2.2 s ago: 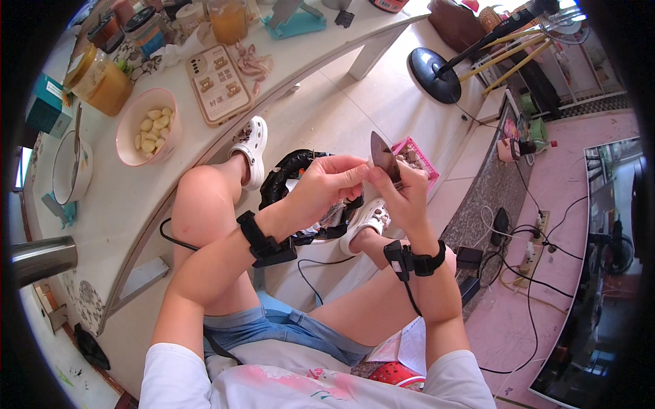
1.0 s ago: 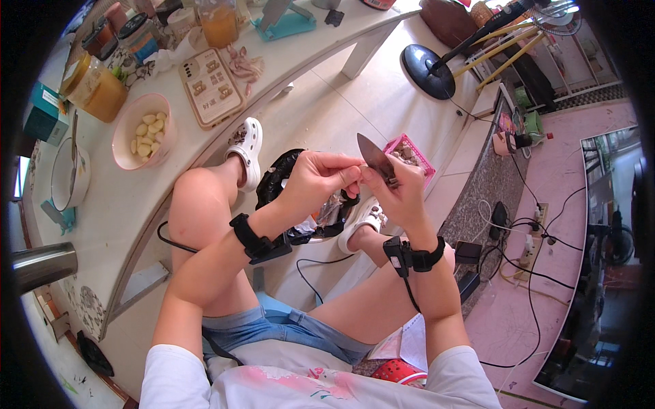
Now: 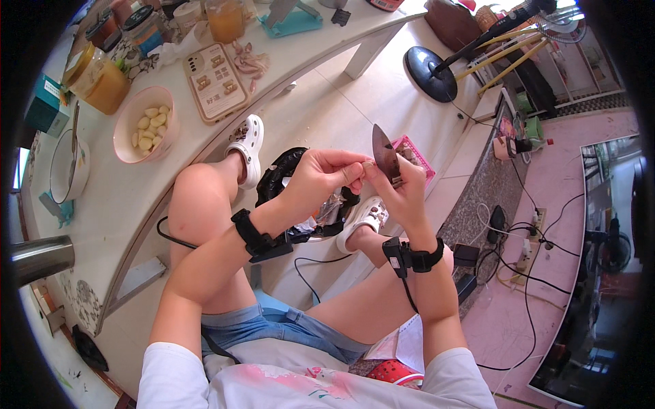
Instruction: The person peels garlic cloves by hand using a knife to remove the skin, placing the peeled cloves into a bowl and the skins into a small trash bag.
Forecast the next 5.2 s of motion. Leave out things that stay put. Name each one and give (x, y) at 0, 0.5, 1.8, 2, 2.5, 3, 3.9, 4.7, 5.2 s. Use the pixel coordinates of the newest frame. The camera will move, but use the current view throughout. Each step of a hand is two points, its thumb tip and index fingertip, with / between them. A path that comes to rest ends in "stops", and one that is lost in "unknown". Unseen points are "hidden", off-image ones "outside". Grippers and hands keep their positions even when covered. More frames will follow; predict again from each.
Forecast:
small kitchen knife: (393, 172) (390, 174) (391, 173) (390, 174) (390, 175) (388, 174) (378, 172) (400, 163) (389, 177)
right hand: (369, 166)/(369, 162) (365, 173)/(372, 170) (369, 173)/(371, 163) (368, 173)/(369, 164) (368, 172)/(370, 165) (368, 172)/(368, 168) (363, 173)/(363, 187) (381, 162)/(382, 161) (366, 171)/(375, 172)

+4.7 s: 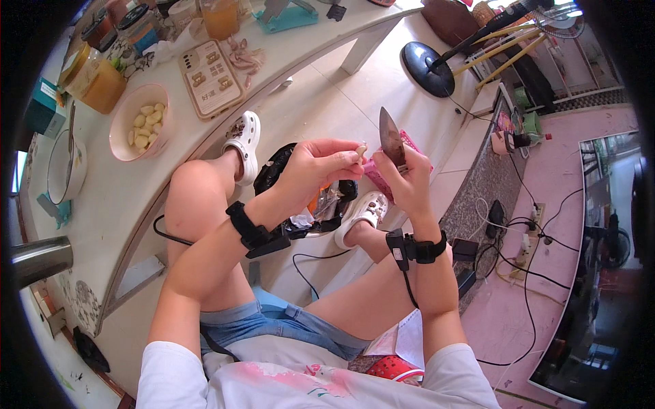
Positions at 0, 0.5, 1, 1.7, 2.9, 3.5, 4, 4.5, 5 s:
small kitchen knife: (397, 156) (386, 170) (381, 171) (373, 175) (393, 170) (393, 171) (386, 167) (393, 164) (387, 167)
garlic clove: (361, 151) (362, 158) (359, 158) (354, 151) (367, 159) (368, 163) (366, 162) (366, 158) (359, 159)
left hand: (351, 153)/(361, 148) (354, 157)/(364, 155) (351, 156)/(366, 155) (343, 143)/(356, 148) (356, 161)/(367, 158) (358, 164)/(367, 161) (356, 162)/(366, 160) (356, 159)/(363, 155) (353, 160)/(355, 158)
right hand: (378, 155)/(379, 155) (363, 165)/(372, 166) (363, 169)/(360, 162) (351, 177)/(358, 178) (368, 163)/(376, 164) (367, 168)/(376, 163) (366, 168)/(367, 165) (362, 167)/(372, 159) (358, 161)/(367, 155)

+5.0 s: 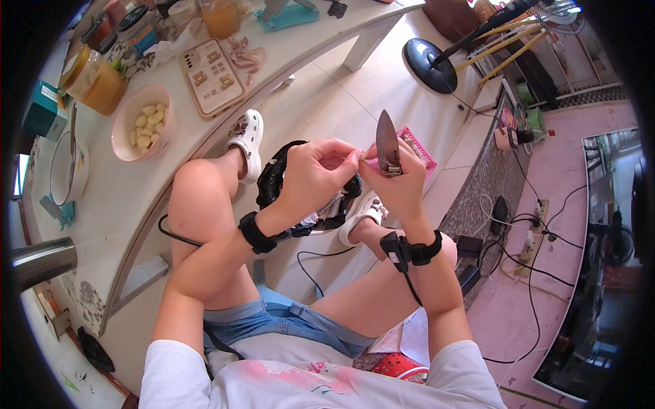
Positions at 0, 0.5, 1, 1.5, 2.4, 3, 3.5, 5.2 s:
small kitchen knife: (390, 164) (391, 160) (398, 152) (392, 154) (388, 165) stops
garlic clove: (362, 156) (362, 156) (376, 150) (370, 155) (364, 157) stops
right hand: (361, 158)/(370, 152) (364, 160)/(370, 152) (377, 157)/(374, 145) (376, 160)/(368, 149) (368, 166)/(374, 155) (365, 168)/(378, 164) (363, 168)/(382, 167) (362, 166)/(380, 161)

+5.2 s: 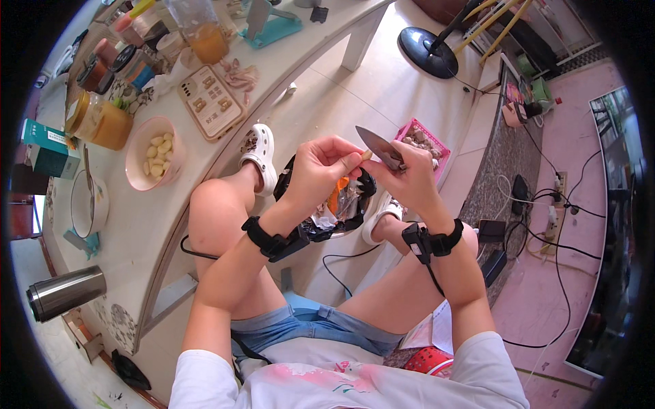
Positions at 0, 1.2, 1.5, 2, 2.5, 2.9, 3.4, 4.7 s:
small kitchen knife: (395, 161) (395, 163) (393, 163) (380, 166) (389, 163) (394, 157) stops
right hand: (366, 165)/(384, 157) (365, 167)/(384, 162) (368, 165)/(376, 157) (364, 170)/(365, 165) (368, 173)/(371, 164) (372, 157)/(385, 153) (369, 157)/(384, 153) (374, 158)/(372, 157)

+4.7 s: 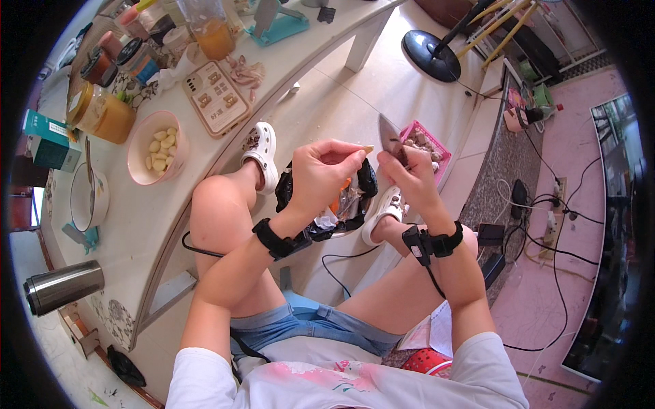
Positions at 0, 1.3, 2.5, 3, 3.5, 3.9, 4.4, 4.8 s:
small kitchen knife: (398, 154) (400, 158) (397, 158) (396, 154) (390, 151) (391, 149) (379, 153) (385, 154)
garlic clove: (366, 149) (372, 158) (368, 162) (379, 149) (366, 155) (350, 160) (365, 158) hidden
left hand: (360, 154)/(361, 151) (365, 163)/(368, 158) (358, 160)/(362, 166) (354, 152)/(358, 159) (365, 164)/(362, 152) (353, 161)/(350, 162) (363, 159)/(359, 155) (208, 94)/(204, 95)
right hand: (378, 158)/(376, 158) (379, 160)/(379, 154) (375, 162)/(381, 160) (391, 145)/(383, 154) (379, 153)/(375, 155) (377, 151)/(379, 155) (365, 153)/(368, 158) (379, 142)/(373, 138)

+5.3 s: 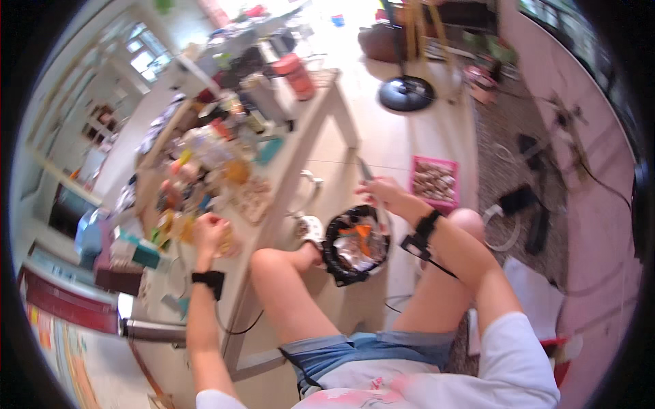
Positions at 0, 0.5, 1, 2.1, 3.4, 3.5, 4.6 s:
small kitchen knife: (374, 191) (380, 190) (467, 141) hidden (379, 169) (378, 172) (388, 181)
left hand: (221, 220)/(219, 221) (232, 217)/(241, 213) (264, 275)/(269, 258) (303, 337)/(308, 334) (269, 193)/(266, 192) (269, 193)/(265, 193) (254, 180)/(251, 180)
right hand: (363, 186)/(361, 183) (370, 181)/(368, 178) (469, 129)/(455, 128) (510, 252)/(516, 241) (372, 159)/(362, 161) (372, 162)/(362, 164) (382, 175)/(378, 171)

